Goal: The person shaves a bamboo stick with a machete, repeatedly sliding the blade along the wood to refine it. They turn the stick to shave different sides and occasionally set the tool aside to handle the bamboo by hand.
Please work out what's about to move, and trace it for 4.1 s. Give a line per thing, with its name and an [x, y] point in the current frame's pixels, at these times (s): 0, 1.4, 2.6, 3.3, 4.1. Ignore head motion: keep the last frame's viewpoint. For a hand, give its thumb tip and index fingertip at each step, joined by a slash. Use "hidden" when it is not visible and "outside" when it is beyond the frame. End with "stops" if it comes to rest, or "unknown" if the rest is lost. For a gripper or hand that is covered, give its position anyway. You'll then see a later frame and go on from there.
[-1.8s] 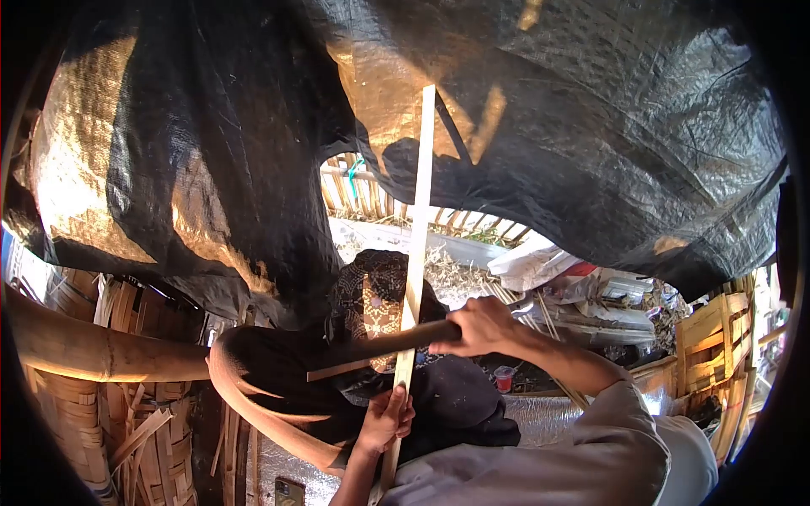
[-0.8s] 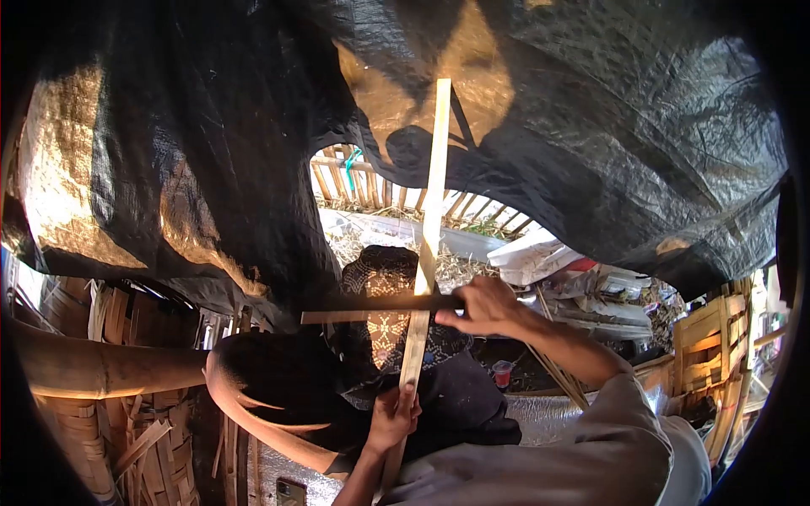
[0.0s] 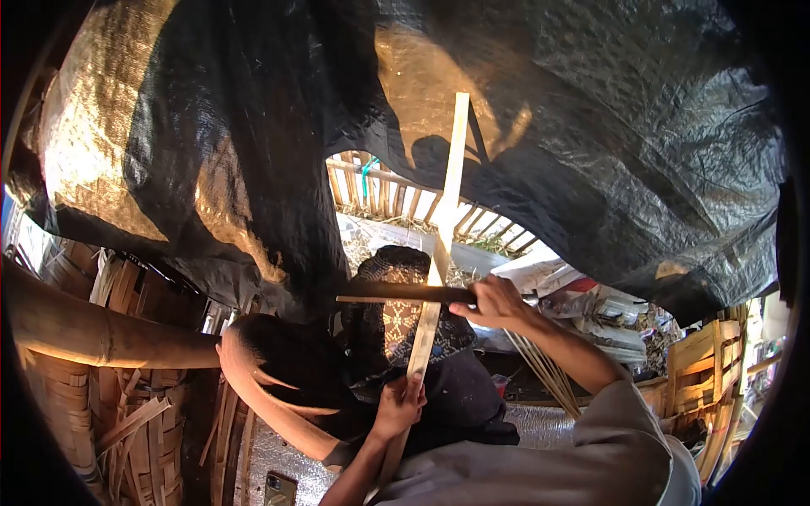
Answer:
long flat bamboo strip: [438, 272] [428, 276] [432, 274] [437, 259] [439, 254]
machete: [408, 292] [418, 272] [412, 260] [397, 338] [449, 156]
right hand: [448, 312]/[478, 301] [443, 297]/[473, 299] [445, 282]/[478, 276] [440, 333]/[461, 293] [461, 182]/[486, 194]

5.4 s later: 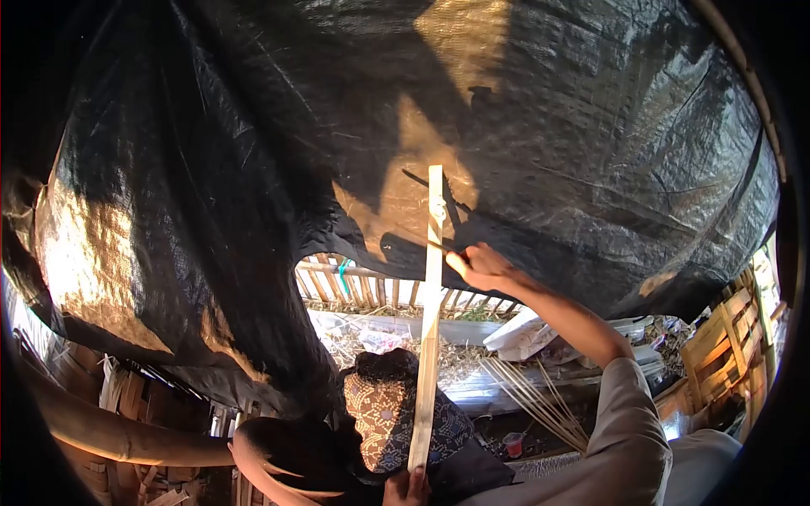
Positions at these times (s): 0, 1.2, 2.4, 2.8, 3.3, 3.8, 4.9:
long flat bamboo strip: [430, 329] [445, 317] [466, 320] [462, 329] [442, 328] [368, 335] [407, 391]
machete: [424, 247] [454, 258] [459, 272] [477, 327] [495, 389] [514, 414] [428, 392]
left hand: [412, 469]/[424, 482] [422, 475]/[430, 491] [416, 479]/[416, 494] [413, 479]/[415, 495] [407, 489]/[405, 499] [374, 457]/[371, 464] [393, 472]/[418, 467]
right hand: [445, 254]/[473, 273] [473, 256]/[483, 239] [480, 264]/[489, 271] [477, 406]/[480, 403] [493, 404]/[486, 412] [525, 397]/[522, 398] [451, 466]/[442, 456]

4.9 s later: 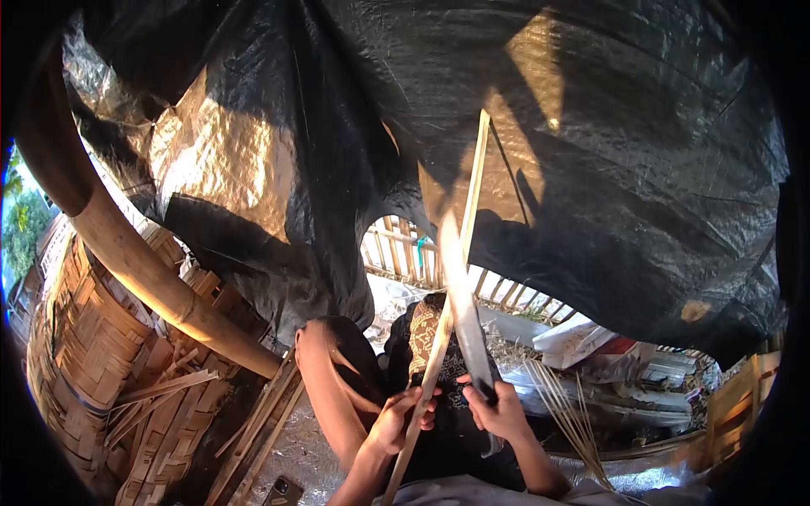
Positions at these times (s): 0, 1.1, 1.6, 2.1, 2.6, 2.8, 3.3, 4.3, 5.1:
long flat bamboo strip: [449, 314] [436, 319] [432, 348] [442, 347] [446, 331] [448, 340] [449, 331] stops
machete: [466, 316] [429, 345] [441, 320] [390, 400] [404, 372] [406, 381] [404, 389] [422, 348] [455, 268]
left hand: [414, 386]/[437, 392] [411, 418]/[412, 431] [399, 465]/[405, 466] [419, 457]/[423, 451] [423, 427]/[422, 431] [427, 428]/[425, 433] [417, 418]/[424, 435] [422, 410]/[427, 425] [421, 408]/[426, 425]
right hand: [466, 392]/[461, 382] [461, 400]/[457, 396] [476, 385]/[475, 388] [458, 421]/[474, 410] [469, 413]/[484, 413] [469, 418]/[486, 414] [467, 421]/[482, 414] [477, 382]/[492, 377] [497, 317]/[506, 317]

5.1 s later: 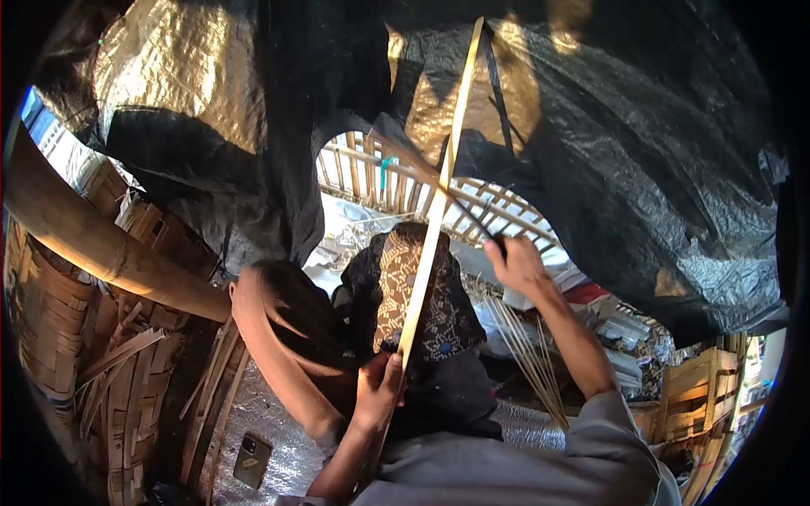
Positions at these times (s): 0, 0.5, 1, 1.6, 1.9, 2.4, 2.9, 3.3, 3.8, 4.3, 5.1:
long flat bamboo strip: [428, 256] [427, 245] [427, 246] [423, 245] [427, 237] [427, 242] [414, 264] [410, 283] [398, 282] [361, 261] [207, 193]
machete: [437, 185] [392, 261] [398, 282] [443, 198] [402, 255] [482, 149] [496, 357] [484, 303] [518, 281] [527, 262] [373, 46]
left hand: [399, 353]/[405, 373] [394, 351]/[404, 372] [391, 351]/[402, 373] [387, 352]/[400, 375] [392, 350]/[402, 373] [392, 350]/[406, 372] [377, 362]/[396, 378] [396, 330]/[400, 332] [387, 328]/[392, 339] [362, 280]/[345, 288] [207, 222]/[169, 199]
right hand: [485, 244]/[492, 246] [459, 295]/[474, 276] [460, 304]/[474, 286] [473, 233]/[488, 238] [463, 275]/[478, 260] [505, 198]/[503, 232] [478, 323]/[475, 342] [489, 329]/[483, 352] [514, 322]/[512, 346] [520, 306]/[519, 329] [453, 124]/[463, 90]

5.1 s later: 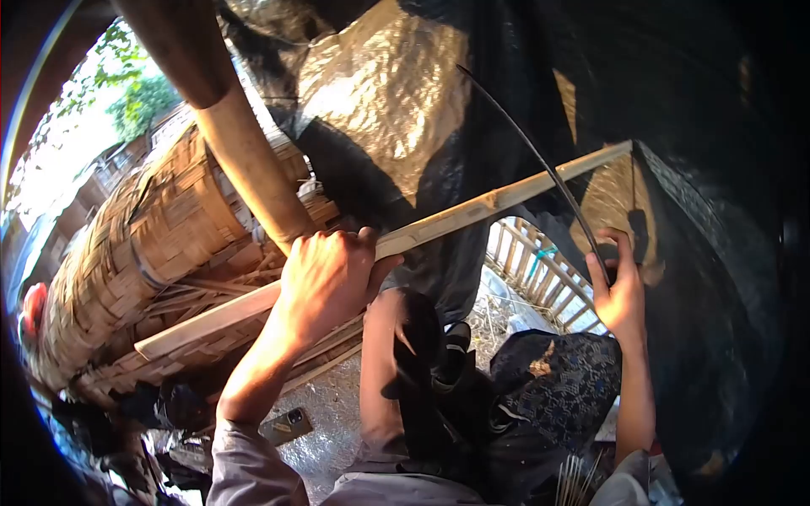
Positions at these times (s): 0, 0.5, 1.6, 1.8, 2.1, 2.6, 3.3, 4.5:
long flat bamboo strip: [399, 240] [283, 241] [585, 87] outside [451, 63] [454, 151] [486, 221] [491, 226]
machete: [552, 171] [455, 242] [683, 141] [701, 126] [713, 149] [646, 125] [549, 160] [529, 188]
left hand: [392, 260]/[367, 229] [387, 292]/[363, 271] [443, 187]/[437, 198] [342, 159]/[337, 173] [298, 270]/[295, 279] [338, 343]/[325, 360] [382, 396]/[368, 402] [466, 270]/[474, 283]
right hand: [592, 257]/[608, 231] [508, 309]/[525, 292] [620, 283]/[611, 243] [623, 294]/[618, 250] [645, 281]/[618, 256] [602, 186]/[583, 180] [522, 188]/[527, 198] [514, 214]/[512, 241]

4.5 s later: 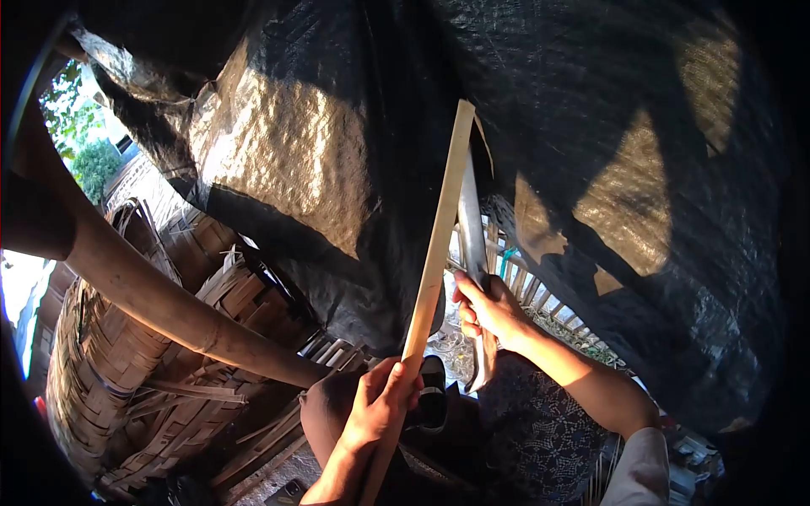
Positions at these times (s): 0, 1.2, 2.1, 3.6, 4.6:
long flat bamboo strip: [428, 293] [437, 292] [433, 290] [437, 279] [445, 284]
machete: [471, 228] [402, 358] [410, 375] [431, 232] [456, 209]
left hand: [405, 363]/[421, 367] [423, 378]/[423, 368] [423, 371]/[426, 363] [434, 348]/[437, 356] [436, 364]/[440, 370]
right hand: [455, 271]/[460, 303] [464, 341]/[477, 298] [481, 342]/[499, 317] [506, 265]/[513, 257] [518, 275]/[527, 269]

